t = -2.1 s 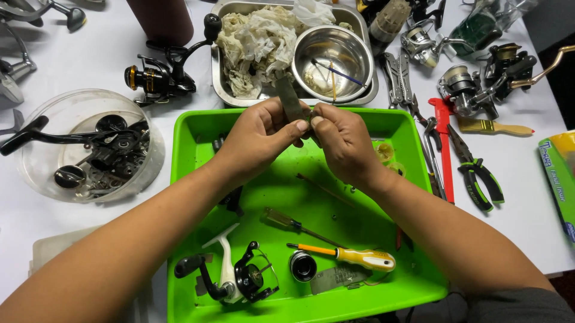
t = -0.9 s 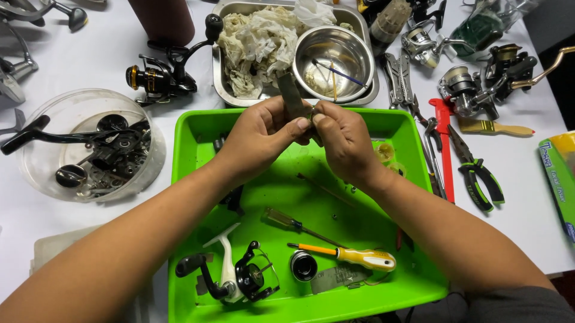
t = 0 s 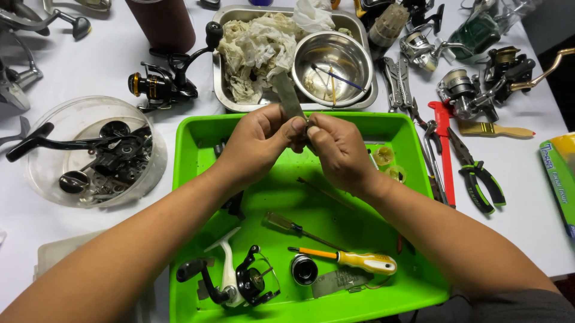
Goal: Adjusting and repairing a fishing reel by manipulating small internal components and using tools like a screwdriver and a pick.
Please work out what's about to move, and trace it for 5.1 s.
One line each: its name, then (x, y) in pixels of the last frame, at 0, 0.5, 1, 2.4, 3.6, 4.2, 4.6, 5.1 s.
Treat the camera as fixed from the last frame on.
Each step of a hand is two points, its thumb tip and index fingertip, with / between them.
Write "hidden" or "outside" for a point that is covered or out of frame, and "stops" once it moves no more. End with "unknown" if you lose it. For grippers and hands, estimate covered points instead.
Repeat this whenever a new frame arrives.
dark gray sandpaper strip: (287, 97) (286, 99) (285, 96) (285, 97) (272, 80) (270, 89) (282, 83) (280, 87)
small metal ring bearing: (307, 124) (309, 120) (308, 119) (306, 121) (310, 98) (307, 102) (303, 107) (294, 109)
left hand: (304, 120)/(307, 128) (306, 120)/(308, 126) (304, 117)/(305, 127) (302, 118)/(305, 129) (290, 102)/(288, 90) (278, 99)/(284, 90) (287, 104)/(290, 107) (295, 108)/(294, 114)
right hand: (305, 126)/(304, 149) (312, 120)/(311, 141) (307, 120)/(310, 142) (305, 123)/(309, 145) (314, 105)/(304, 118) (311, 109)/(302, 120) (308, 113)/(304, 126) (298, 110)/(301, 129)

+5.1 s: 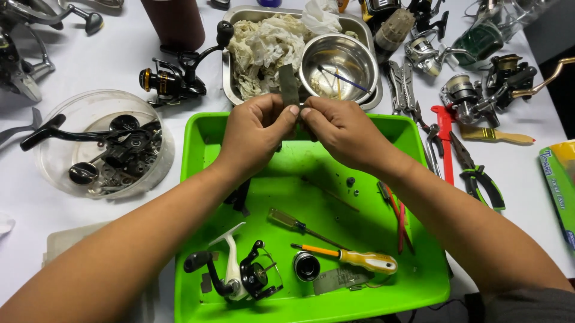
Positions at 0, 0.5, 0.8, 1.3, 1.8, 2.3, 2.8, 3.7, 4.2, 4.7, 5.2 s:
dark gray sandpaper strip: (288, 86) (289, 88) (289, 91) (294, 96) (302, 100) (300, 98) (302, 97) (306, 99) (302, 90) stops
small metal ring bearing: (301, 108) (303, 108) (303, 114) (307, 119) (310, 119) (308, 120) (308, 118) (308, 119) (307, 114) stops
left hand: (302, 107)/(301, 113) (302, 108)/(305, 116) (303, 112)/(303, 121) (306, 119)/(305, 127) (308, 122)/(305, 129) (307, 119)/(307, 131) (303, 116)/(303, 129) (302, 119)/(301, 129) (298, 110)/(303, 119) stops
right hand: (305, 109)/(308, 127) (309, 108)/(310, 129) (301, 114)/(305, 137) (311, 117)/(317, 141) (315, 119)/(319, 141) (314, 118)/(322, 140) (311, 117)/(316, 140) (307, 118)/(318, 139) (309, 115)/(313, 133) stops

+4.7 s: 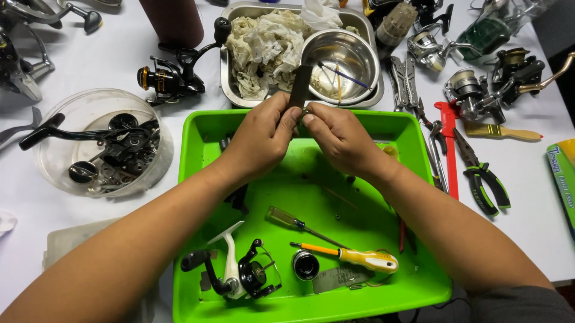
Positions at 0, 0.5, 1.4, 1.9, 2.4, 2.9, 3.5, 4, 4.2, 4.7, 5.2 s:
left hand: (297, 108)/(299, 115) (298, 110)/(298, 118) (298, 113)/(298, 130) (299, 114)/(297, 130) (299, 114)/(295, 131) (300, 112)/(298, 130) (297, 113)/(295, 131) (300, 114)/(297, 130) (300, 111)/(298, 128) (302, 109)/(304, 127) (303, 108)/(307, 121)
right hand: (308, 114)/(309, 129) (310, 114)/(312, 130) (304, 118)/(315, 142) (301, 119)/(311, 141) (301, 120)/(310, 141) (309, 120)/(314, 139) (305, 120)/(305, 140) (306, 120)/(310, 141) (304, 118)/(309, 138) (311, 114)/(311, 134) (315, 112)/(313, 131)

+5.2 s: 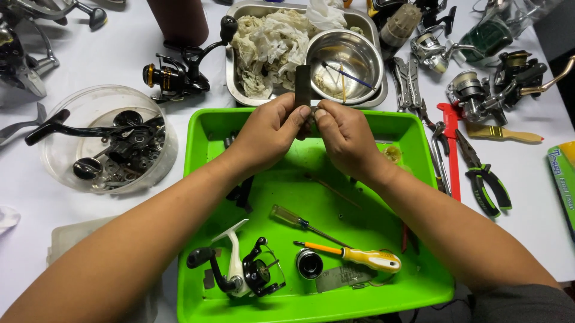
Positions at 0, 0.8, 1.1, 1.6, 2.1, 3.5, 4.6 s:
dark gray sandpaper strip: (303, 87) (296, 75) (298, 75) (290, 78) (299, 83) (309, 88) (313, 95)
small metal ring bearing: (314, 110) (320, 94) (315, 101) (308, 98) (309, 104) (315, 111) (317, 112)
left hand: (309, 107)/(313, 120) (300, 95)/(303, 94) (299, 97)/(300, 96) (299, 96)/(301, 86) (305, 102)/(303, 90) (308, 109)/(311, 116) (309, 116)/(312, 122)
right hand: (320, 111)/(319, 130) (325, 97)/(317, 114) (320, 102)/(314, 122) (317, 100)/(309, 105) (315, 100)/(310, 106) (320, 111)/(325, 131) (319, 117)/(323, 136)

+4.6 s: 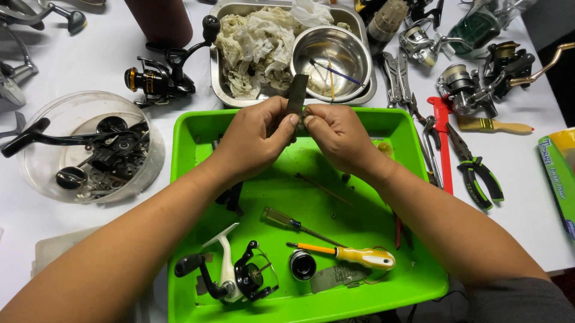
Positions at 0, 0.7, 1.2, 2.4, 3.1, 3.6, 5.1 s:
dark gray sandpaper strip: (296, 95) (299, 99) (296, 95) (277, 169) stops
small metal ring bearing: (305, 111) (308, 113) (317, 88) (322, 143) (302, 133) (300, 128) (304, 132)
thin wooden-handled paintbrush: (324, 189) (324, 189) (324, 189) (324, 189) (324, 189) (324, 189) (400, 100)
left hand: (296, 115)/(300, 121) (296, 118)/(298, 126) (288, 114)/(286, 117) (325, 153)/(331, 130) (306, 136)/(309, 121) (301, 131)/(302, 119) (304, 132)/(301, 127)
right hand: (306, 116)/(311, 135) (309, 115)/(313, 134) (325, 89)/(318, 100) (328, 149)/(336, 150) (361, 162)/(382, 174) (356, 200)/(348, 189) (374, 124)/(377, 118)

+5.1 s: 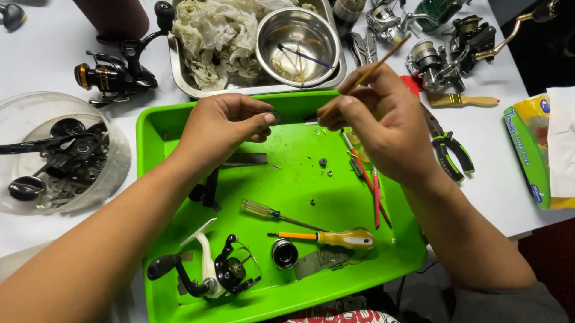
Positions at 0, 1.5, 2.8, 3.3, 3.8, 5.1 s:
small metal ring bearing: (274, 118) (273, 106) (267, 98) (271, 99) (271, 101) (278, 110)
thin wooden-handled paintbrush: (364, 76) (341, 72) outside (318, 69) (350, 63) (326, 92)
left hand: (274, 117)/(272, 113) (276, 113)/(272, 102) (267, 108)/(272, 89) (269, 104)/(272, 95) (270, 108)/(272, 93) (271, 113)/(280, 106)
right hand: (340, 103)/(342, 96) (316, 88)/(314, 80) (309, 21)/(307, 13) (301, 85)/(298, 76) (325, 83)/(325, 72) (313, 101)/(300, 95)

